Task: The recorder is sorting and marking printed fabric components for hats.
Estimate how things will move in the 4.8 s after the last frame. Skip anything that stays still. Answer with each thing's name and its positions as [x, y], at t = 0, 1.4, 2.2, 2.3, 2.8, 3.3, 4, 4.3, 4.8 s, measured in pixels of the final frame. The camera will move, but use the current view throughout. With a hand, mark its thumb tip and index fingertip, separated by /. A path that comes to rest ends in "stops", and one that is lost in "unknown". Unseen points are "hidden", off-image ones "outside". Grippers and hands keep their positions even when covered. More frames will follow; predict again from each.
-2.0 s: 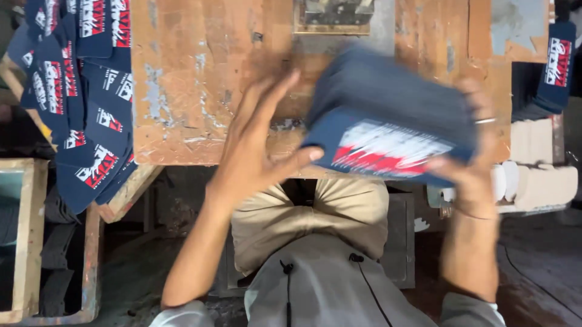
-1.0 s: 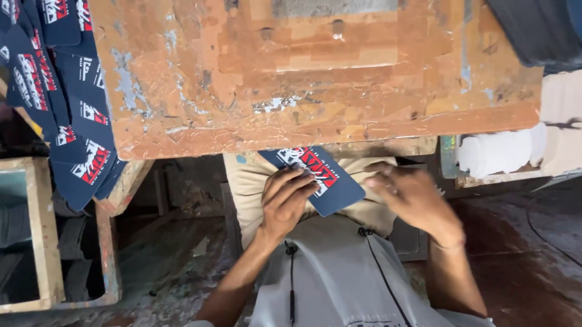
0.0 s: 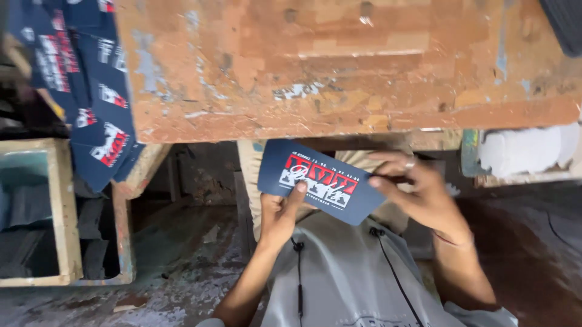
navy printed panel marked 89/20 on back: [320, 182] [211, 115] [16, 6] [47, 24] [72, 143] [89, 136] [209, 87] [241, 91] [349, 73]
left hand: [302, 183]/[304, 174] [209, 134]/[201, 124] [0, 30]/[18, 41] [18, 35]/[7, 26] [35, 124]/[75, 113] [64, 115]/[94, 107] [204, 68]/[241, 93] [246, 74]/[284, 99] [290, 69]/[330, 83]
right hand: [376, 184]/[373, 173] [427, 108]/[432, 107] [440, 112]/[445, 109] [443, 110]/[449, 106] [452, 113]/[439, 118] [443, 120]/[426, 128] [426, 109]/[430, 108] [402, 107]/[412, 90] [392, 83]/[397, 78]

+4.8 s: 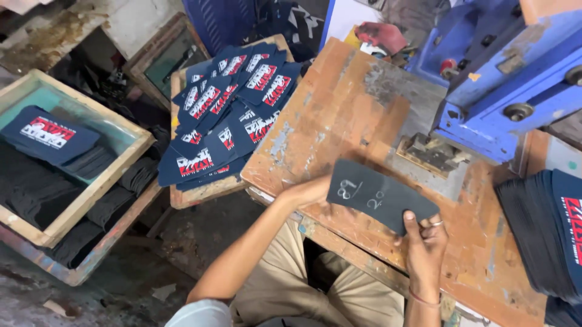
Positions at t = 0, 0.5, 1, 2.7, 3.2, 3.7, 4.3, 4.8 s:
navy printed panel marked 89/20 on back: [380, 196] [372, 197] [366, 197] [323, 172] [321, 171] [319, 168] [311, 160] [315, 166]
navy fabric panel with red-white logo: hidden hidden hidden outside hidden hidden outside [449, 248]
left hand: [347, 176]/[362, 197] [339, 186]/[343, 182] [336, 186]/[338, 184] [304, 159]/[301, 130] [305, 156]/[300, 136] [301, 154]/[299, 137] [295, 152]/[289, 132] [297, 167]/[288, 129]
right hand: [406, 214]/[408, 213] [402, 215]/[407, 207] [400, 213]/[401, 207] outside unknown

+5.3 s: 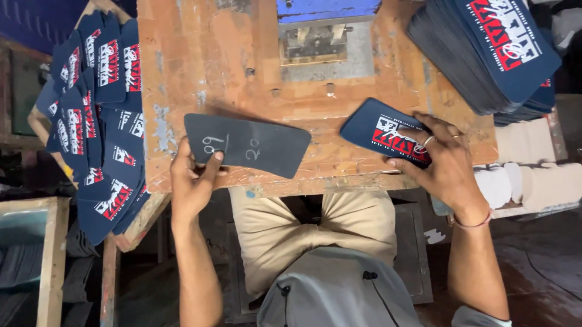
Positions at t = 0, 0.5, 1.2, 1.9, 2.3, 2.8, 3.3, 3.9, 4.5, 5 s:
navy printed panel marked 89/20 on back: [246, 145] [256, 154] [232, 166] hidden hidden hidden hidden [206, 164] [239, 176] [227, 179]
navy fabric panel with red-white logo: [396, 136] [401, 126] [257, 136] [264, 157] [272, 154] [274, 157] [317, 144] [299, 148] [343, 109] [316, 70]
left hand: [220, 153]/[212, 139] [234, 161]/[222, 135] [204, 156]/[205, 137] [232, 170]/[203, 135] [234, 179]/[215, 140] [239, 182]/[217, 145] [266, 176]/[253, 147] [248, 176]/[232, 138] [259, 175]/[250, 150] [247, 98]/[258, 73]
right hand: [391, 167]/[402, 131] [400, 155]/[409, 132] [289, 161]/[277, 147] [273, 145]/[273, 132] [322, 184]/[314, 135] [320, 184]/[311, 147] [363, 170]/[356, 141] [343, 166]/[334, 141] [315, 157]/[329, 118] [280, 137]/[285, 89]

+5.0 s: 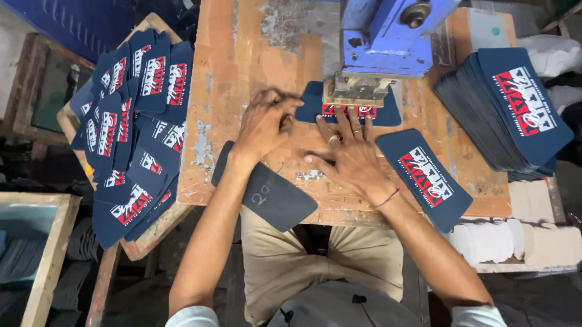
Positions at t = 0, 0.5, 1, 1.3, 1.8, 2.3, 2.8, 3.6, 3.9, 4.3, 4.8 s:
navy fabric panel with red-white logo: [349, 105] [349, 103] [349, 103] [349, 103] [349, 103] [351, 99] [253, 174] [258, 173] [257, 176] [253, 177] [250, 184]
navy fabric panel with red-white logo: [425, 178] [425, 178] [444, 175] [460, 169] [371, 156] [368, 163] [364, 135] [351, 104] [351, 104] [344, 104] [361, 105]
navy fabric panel with red-white logo: hidden hidden hidden [469, 169] [469, 169] [469, 169] [469, 169] [469, 169] [469, 169] [469, 169] [536, 173]
left hand: [284, 120]/[299, 100] [274, 144]/[281, 115] [293, 169]/[289, 149] [291, 165]/[285, 151] [289, 160]/[279, 146] [313, 90]/[302, 92] [221, 186]/[216, 175] [237, 178]/[236, 175] [236, 178]/[233, 183] [231, 179]/[227, 183] [224, 183]/[221, 174]
right hand: [308, 159]/[320, 118] [343, 182]/[353, 144] [430, 192]/[432, 179] [455, 186]/[451, 180] [353, 175]/[360, 172] [349, 181]/[356, 174] [319, 189]/[332, 144] [342, 188]/[348, 153] [342, 182]/[351, 148] [314, 159]/[337, 117] [414, 195]/[435, 169]

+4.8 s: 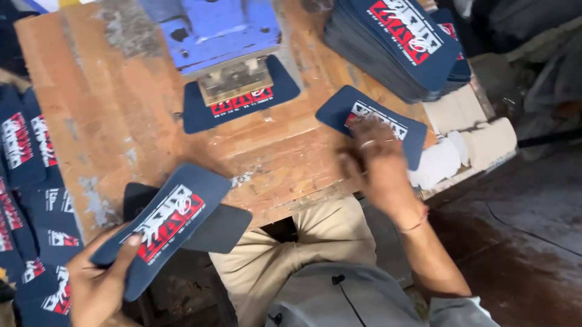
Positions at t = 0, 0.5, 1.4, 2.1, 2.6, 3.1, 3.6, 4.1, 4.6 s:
navy fabric panel with red-white logo: [166, 225] [179, 214] stops
navy fabric panel with red-white logo: [241, 94] [233, 100] [122, 156] [142, 213] [85, 247] [84, 235] [180, 239] [205, 228] [194, 239]
navy fabric panel with red-white logo: [373, 124] [359, 131] [364, 132] [313, 148] [307, 151] [315, 147] [332, 154] [330, 140] [269, 167]
left hand: [139, 236]/[134, 226] [203, 128]/[174, 112] [89, 182]/[81, 166] [101, 232]/[92, 215] [115, 222]/[141, 237] [143, 211]/[151, 229] [151, 241]/[145, 242] [185, 236]/[171, 218] [170, 245]/[134, 217]
right hand: [333, 160]/[339, 126] [373, 143]/[363, 128] [379, 144]/[378, 141] [299, 193]/[305, 150] [298, 183]/[303, 153] [298, 181]/[307, 151] [348, 167]/[345, 155] [344, 142]/[341, 117] [270, 226]/[263, 180]

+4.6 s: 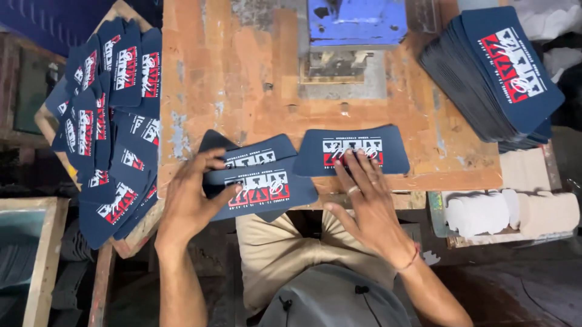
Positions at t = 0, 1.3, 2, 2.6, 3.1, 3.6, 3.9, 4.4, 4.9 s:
navy fabric panel with red-white logo: [252, 154] [252, 154] [252, 154] [252, 154] [252, 154] [252, 154] [267, 173] [269, 174] [280, 175]
navy fabric panel with red-white logo: [259, 189] [268, 177] [346, 188] [398, 139] [397, 138] [393, 144] [366, 131] [355, 149] [351, 148]
navy fabric panel with red-white logo: [352, 152] [338, 84] [338, 84] [338, 84] [357, 78] [245, 151] [242, 151] [244, 161] [246, 164]
left hand: [238, 185]/[221, 149] [259, 183]/[245, 149] [310, 189]/[308, 165] [287, 128]/[268, 93] [313, 82]/[300, 81] [202, 167]/[201, 155] [211, 165]/[198, 155] [211, 174]/[204, 163] [217, 173]/[210, 162]
right hand: [325, 206]/[336, 162] [348, 215]/[350, 181] [384, 194]/[389, 184] [439, 149]/[443, 140] [429, 152]/[441, 139] [414, 175]/[421, 166] [384, 210]/[413, 166] [375, 209]/[371, 183] [366, 207]/[363, 182]

